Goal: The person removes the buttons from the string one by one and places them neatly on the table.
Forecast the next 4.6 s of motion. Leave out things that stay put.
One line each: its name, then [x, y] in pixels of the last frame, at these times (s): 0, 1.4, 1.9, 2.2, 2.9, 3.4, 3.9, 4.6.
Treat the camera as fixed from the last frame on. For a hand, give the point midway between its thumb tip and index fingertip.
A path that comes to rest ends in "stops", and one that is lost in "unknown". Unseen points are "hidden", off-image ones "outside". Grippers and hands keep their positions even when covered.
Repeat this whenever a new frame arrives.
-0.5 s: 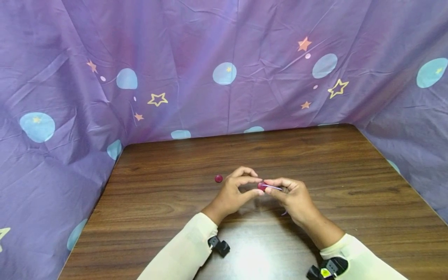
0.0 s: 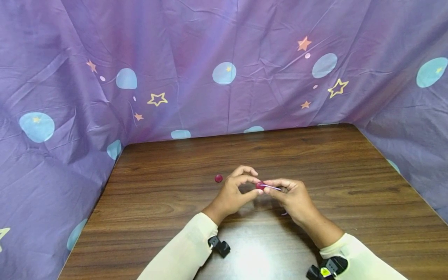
red button: [260, 186] [254, 181] [251, 179] [250, 178] [250, 177] [251, 177] stops
purple string: [275, 188] [272, 182] [271, 181] [272, 178] stops
left hand: [267, 187] [261, 182] [258, 180] [256, 179] [256, 178] [257, 176] [257, 176] [259, 174]
right hand: [269, 186] [273, 182] [276, 180] [279, 178] stops

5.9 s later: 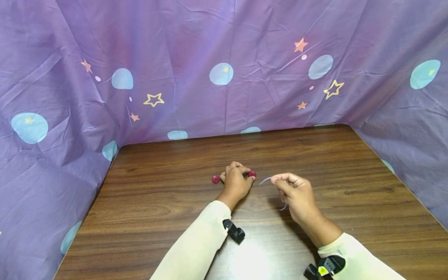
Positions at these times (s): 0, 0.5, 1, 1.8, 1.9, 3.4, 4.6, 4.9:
clear button: hidden hidden hidden hidden hidden [259, 187] [250, 188] [245, 188]
purple string: [271, 178] [271, 178] [279, 178] [269, 182] [269, 183] [271, 189] [267, 186] [265, 185]
left hand: [259, 174] [259, 173] [258, 173] [257, 171] [255, 172] [264, 187] [257, 188] [252, 188]
right hand: [279, 179] [279, 179] [281, 176] [276, 178] [275, 178] [265, 186] stops

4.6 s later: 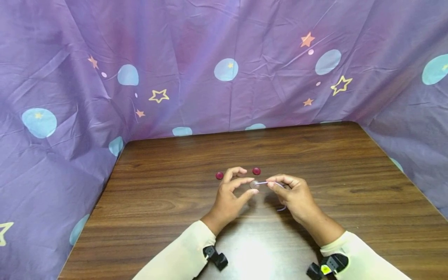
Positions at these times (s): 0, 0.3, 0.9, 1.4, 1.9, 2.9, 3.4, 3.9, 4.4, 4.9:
clear button: [254, 185] [249, 185] [237, 184] [228, 182] [222, 185] [222, 188] stops
left hand: [261, 185] [256, 185] [245, 184] [236, 180] [231, 184] stops

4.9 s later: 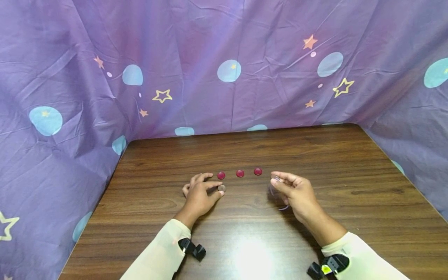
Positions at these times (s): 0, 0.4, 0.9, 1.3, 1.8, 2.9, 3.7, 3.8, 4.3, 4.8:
clear button: hidden hidden [274, 179] [273, 178] [270, 179] [269, 179] [267, 181] stops

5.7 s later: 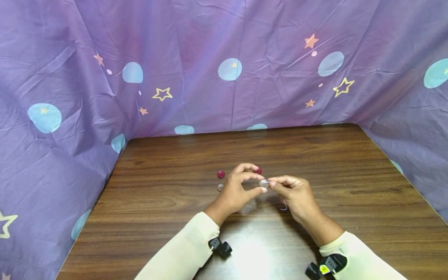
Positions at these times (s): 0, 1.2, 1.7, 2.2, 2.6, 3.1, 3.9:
clear button: [264, 184] [259, 182] [257, 183] [251, 184] [246, 183] [241, 182] [238, 183]
left hand: [269, 183] [265, 183] [263, 184] [258, 185] [253, 184] [248, 181] [246, 183]
right hand: [274, 181] [279, 177] stops

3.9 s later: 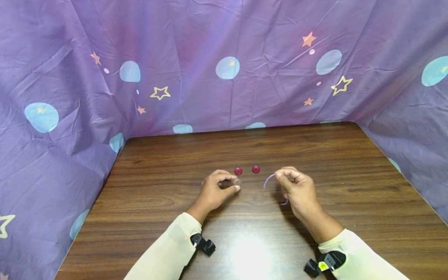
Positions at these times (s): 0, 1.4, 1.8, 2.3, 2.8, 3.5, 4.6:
purple string: [273, 175] [284, 175] [280, 178] [279, 178] [283, 177] [285, 177] [291, 180]
right hand: [280, 174] [285, 172] [287, 176] [284, 172] [288, 168] [292, 167] [296, 171]

